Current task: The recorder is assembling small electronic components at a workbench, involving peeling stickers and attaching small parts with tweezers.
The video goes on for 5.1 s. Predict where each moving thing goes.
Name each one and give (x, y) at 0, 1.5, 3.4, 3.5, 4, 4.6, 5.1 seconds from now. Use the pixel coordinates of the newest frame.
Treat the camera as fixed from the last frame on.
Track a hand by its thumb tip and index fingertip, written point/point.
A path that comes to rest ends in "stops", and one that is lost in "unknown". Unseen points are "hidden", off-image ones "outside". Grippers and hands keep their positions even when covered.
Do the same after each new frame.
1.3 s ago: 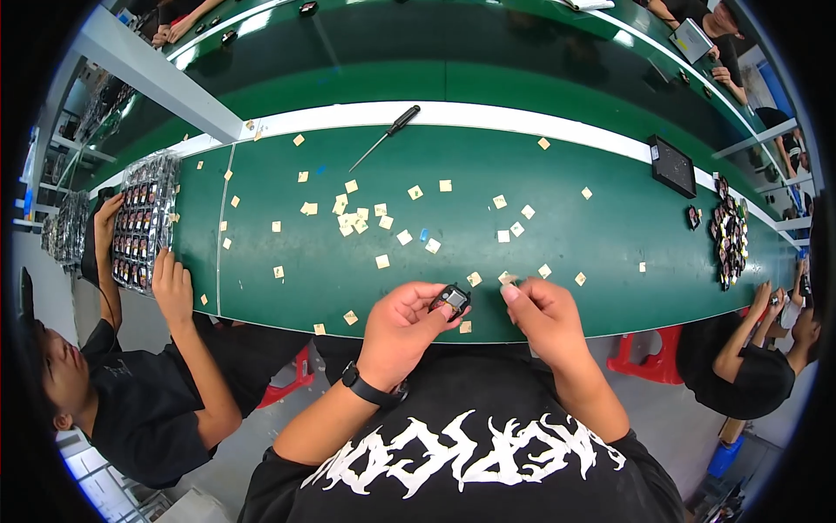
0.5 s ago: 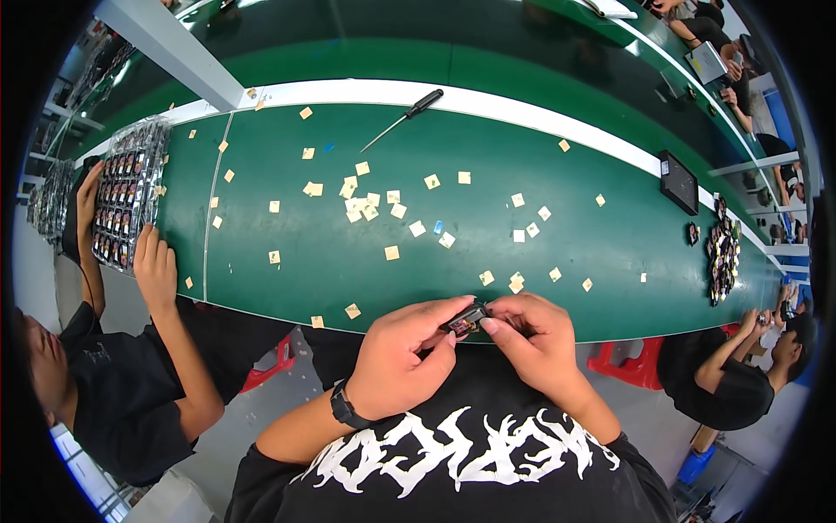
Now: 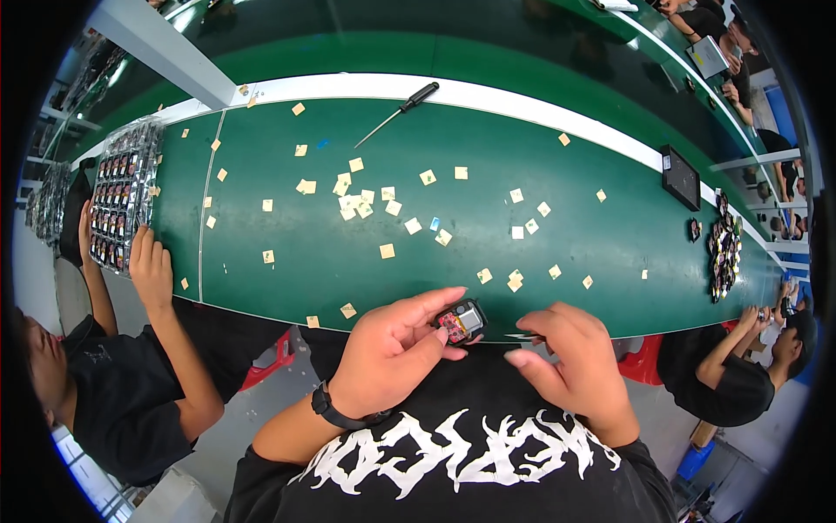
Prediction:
small black electronic module: (460, 322) (488, 372) (489, 379) stops
metal tweezers: (528, 337) (517, 388) (510, 393) (501, 399) stops
left hand: (443, 333)/(462, 290) (455, 373)/(496, 342) (459, 382)/(499, 351) (465, 380)/(498, 351) stops
right hand: (513, 353)/(532, 342) (551, 391)/(547, 377) (537, 393)/(533, 384) (531, 396)/(527, 389) (529, 400)/(526, 388) stops

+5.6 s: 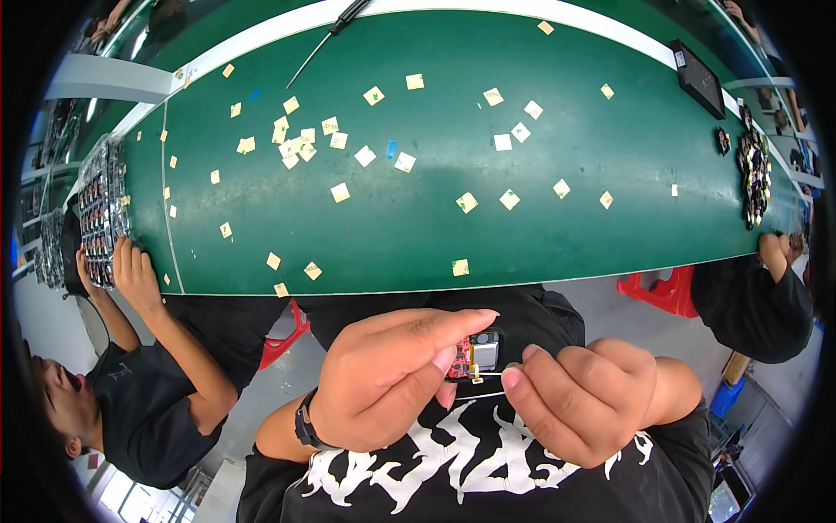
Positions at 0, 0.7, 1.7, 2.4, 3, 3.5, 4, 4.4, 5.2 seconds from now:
small black electronic module: (475, 354) (472, 354) (471, 358) (471, 352) (481, 343) (477, 343) (483, 350) (487, 360) (145, 225)
metal tweezers: (494, 383) (494, 384) (485, 390) (489, 384) (508, 374) (502, 381) (500, 380) (497, 387) hidden
left hand: (439, 352)/(485, 312) (439, 352)/(482, 313) (421, 359)/(478, 319) (431, 343)/(478, 313) (454, 355)/(489, 313) (439, 350)/(476, 308) (438, 354)/(483, 323) (439, 358)/(490, 327) (142, 234)/(136, 223)
right hand: (533, 375)/(525, 366) (533, 375)/(522, 371) (517, 384)/(509, 379) (530, 382)/(523, 369) (552, 377)/(539, 360) (542, 392)/(535, 368) (540, 394)/(531, 367) (543, 391)/(532, 372) (673, 217)/(679, 215)

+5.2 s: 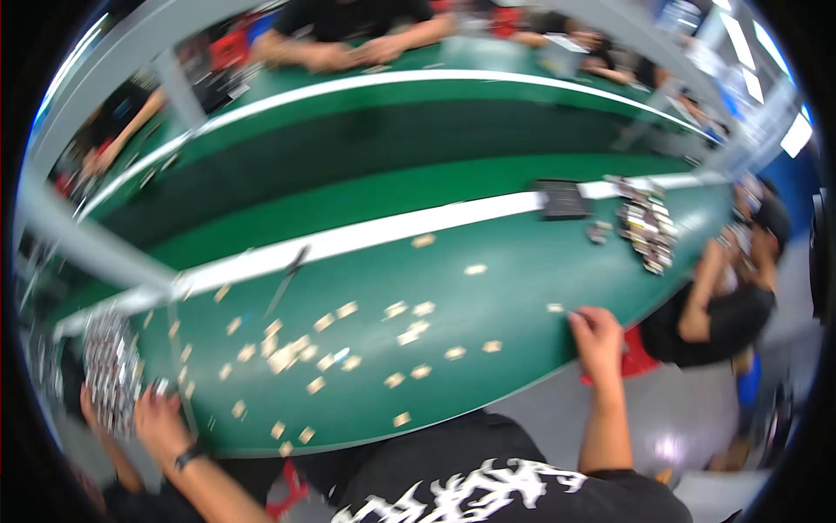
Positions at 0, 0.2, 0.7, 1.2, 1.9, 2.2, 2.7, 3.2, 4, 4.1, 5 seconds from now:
small black electronic module: (598, 233) (598, 233) (599, 234) (532, 321) (406, 372) (403, 369) stops
left hand: (156, 394)/(149, 384) (158, 370)/(152, 372) (182, 387)/(174, 375) (420, 378)/(419, 348) (409, 378)/(409, 353) (404, 375)/(407, 350) (404, 374)/(411, 354) (405, 380)/(409, 365) (406, 375)/(406, 364) (405, 377)/(405, 365) (403, 383)/(407, 363)
right hand: (575, 319)/(582, 313) (603, 299)/(608, 296) (589, 241)/(604, 220) (525, 339)/(527, 309) (447, 384)/(447, 378) (441, 383)/(446, 379) (435, 372)/(439, 358) (422, 374)/(426, 375) (428, 382)/(422, 368) (426, 385)/(423, 373) (419, 377)/(414, 369)

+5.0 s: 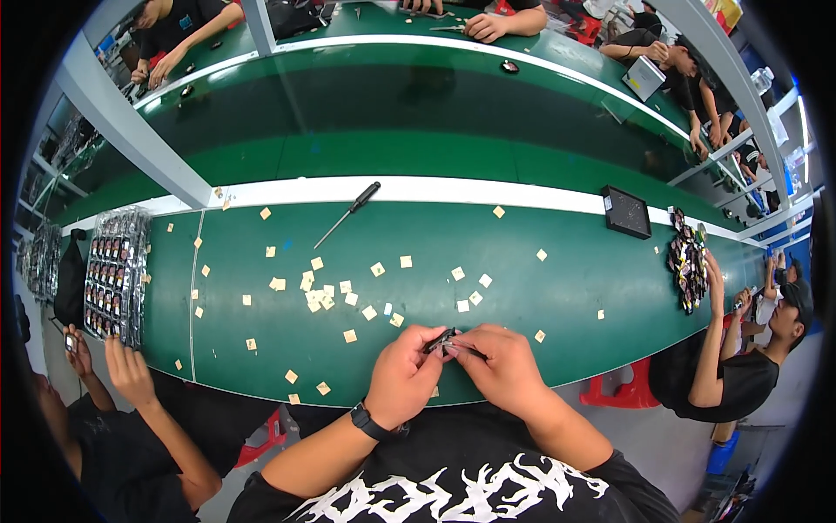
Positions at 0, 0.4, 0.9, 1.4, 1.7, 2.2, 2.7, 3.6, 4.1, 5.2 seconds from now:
small black electronic module: (441, 343) (438, 340) (436, 341) (436, 339) (436, 339) (450, 358) (422, 354) (251, 351) (191, 343) hidden
small black electronic module: hidden hidden hidden hidden hidden hidden hidden hidden (628, 299) (453, 342)
metal tweezers: (468, 349) (471, 325) (478, 340) (456, 371) (475, 362) (540, 345) (539, 337) (660, 257) hidden (639, 337)
left hand: (437, 354)/(446, 333) (433, 346)/(440, 325) (437, 348)/(438, 323) (435, 347)/(432, 325) (430, 347)/(429, 324) (432, 383)/(455, 332) (412, 372)/(427, 337) (161, 312)/(155, 326) (394, 356)/(394, 351) (463, 347)/(459, 318)
right hand: (458, 351)/(455, 341) (444, 336)/(457, 332) (459, 344)/(462, 332) (441, 372)/(434, 336) (463, 369)/(455, 345) (530, 352)/(528, 338) (531, 341)/(531, 329) (662, 269)/(666, 267) (626, 312)/(632, 302) (638, 343)/(640, 342)

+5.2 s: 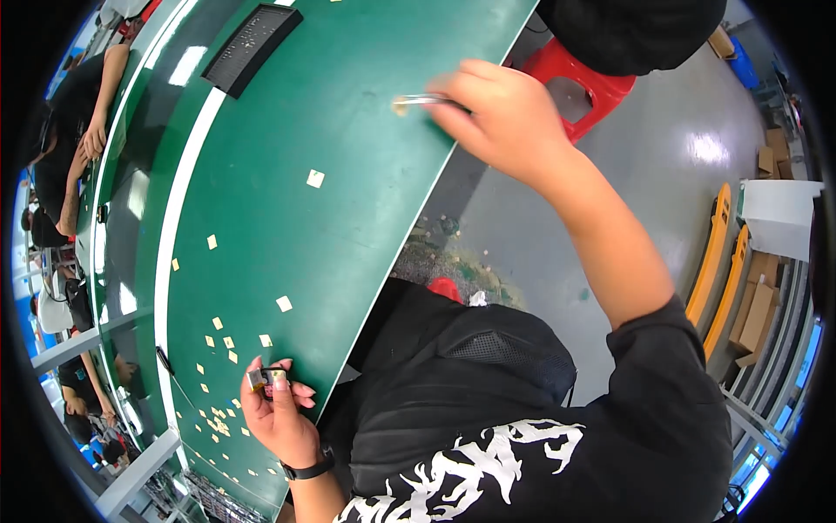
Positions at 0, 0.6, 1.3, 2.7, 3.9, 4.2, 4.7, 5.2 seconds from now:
small black electronic module: (268, 380) (289, 390) (277, 464) (286, 469) (280, 449) (282, 442) (288, 440) (281, 438)
metal tweezers: (428, 99) (357, 312) (295, 459) (300, 488) (288, 457) (287, 454) (270, 411) (301, 448)
pale yellow sticker backing: (400, 106) (338, 316) (287, 459) (306, 494) (299, 469) (289, 459) (258, 403) (304, 453)
left hand: (276, 377)/(255, 357) (296, 402)/(271, 366) (287, 469)/(252, 452) (258, 460)/(278, 451) (285, 452)/(271, 439) (290, 447)/(271, 432) (297, 450)/(275, 430) (283, 445)/(271, 423)
right hand: (437, 108)/(444, 98) (358, 316)/(379, 304) (312, 459)/(302, 466) (301, 481)/(280, 480) (299, 458)/(276, 457) (291, 449)/(269, 449) (287, 435)/(286, 426) (301, 445)/(278, 436)

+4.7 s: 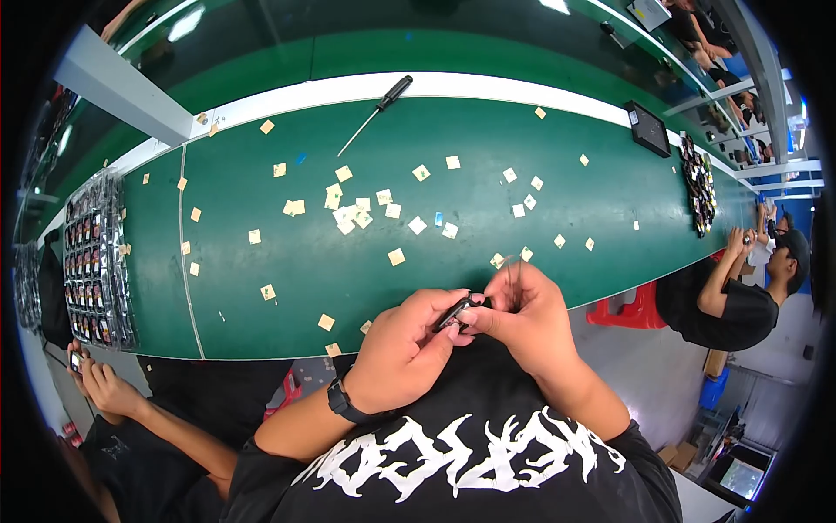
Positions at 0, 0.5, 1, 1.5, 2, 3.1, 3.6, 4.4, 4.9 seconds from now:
small black electronic module: (456, 314) (440, 305) (437, 306) (440, 304) (457, 324) (469, 333) (479, 332) (471, 340) (462, 342)
metal tweezers: (509, 278) (502, 334) (463, 336) (534, 301) (551, 286) (509, 358) (502, 353) (485, 369) (477, 369)
pale yellow sticker backing: (498, 260) (483, 340) (503, 333) (520, 326) hidden (462, 360) hidden hidden hidden
left hand: (450, 331)/(462, 293) (442, 314)/(449, 282) (440, 317)/(445, 282) (443, 311)/(448, 280) (445, 339)/(464, 287) (432, 349)/(472, 297) (450, 342)/(479, 294) (441, 338)/(473, 305) (437, 336)/(468, 310)
right hand: (470, 310)/(486, 302) (471, 330)/(475, 303) (454, 343)/(445, 298) (518, 294)/(516, 264) (539, 292)/(540, 265) (527, 359)/(538, 340) (536, 348)/(537, 339) (513, 363)/(508, 356) (506, 361)/(504, 356)

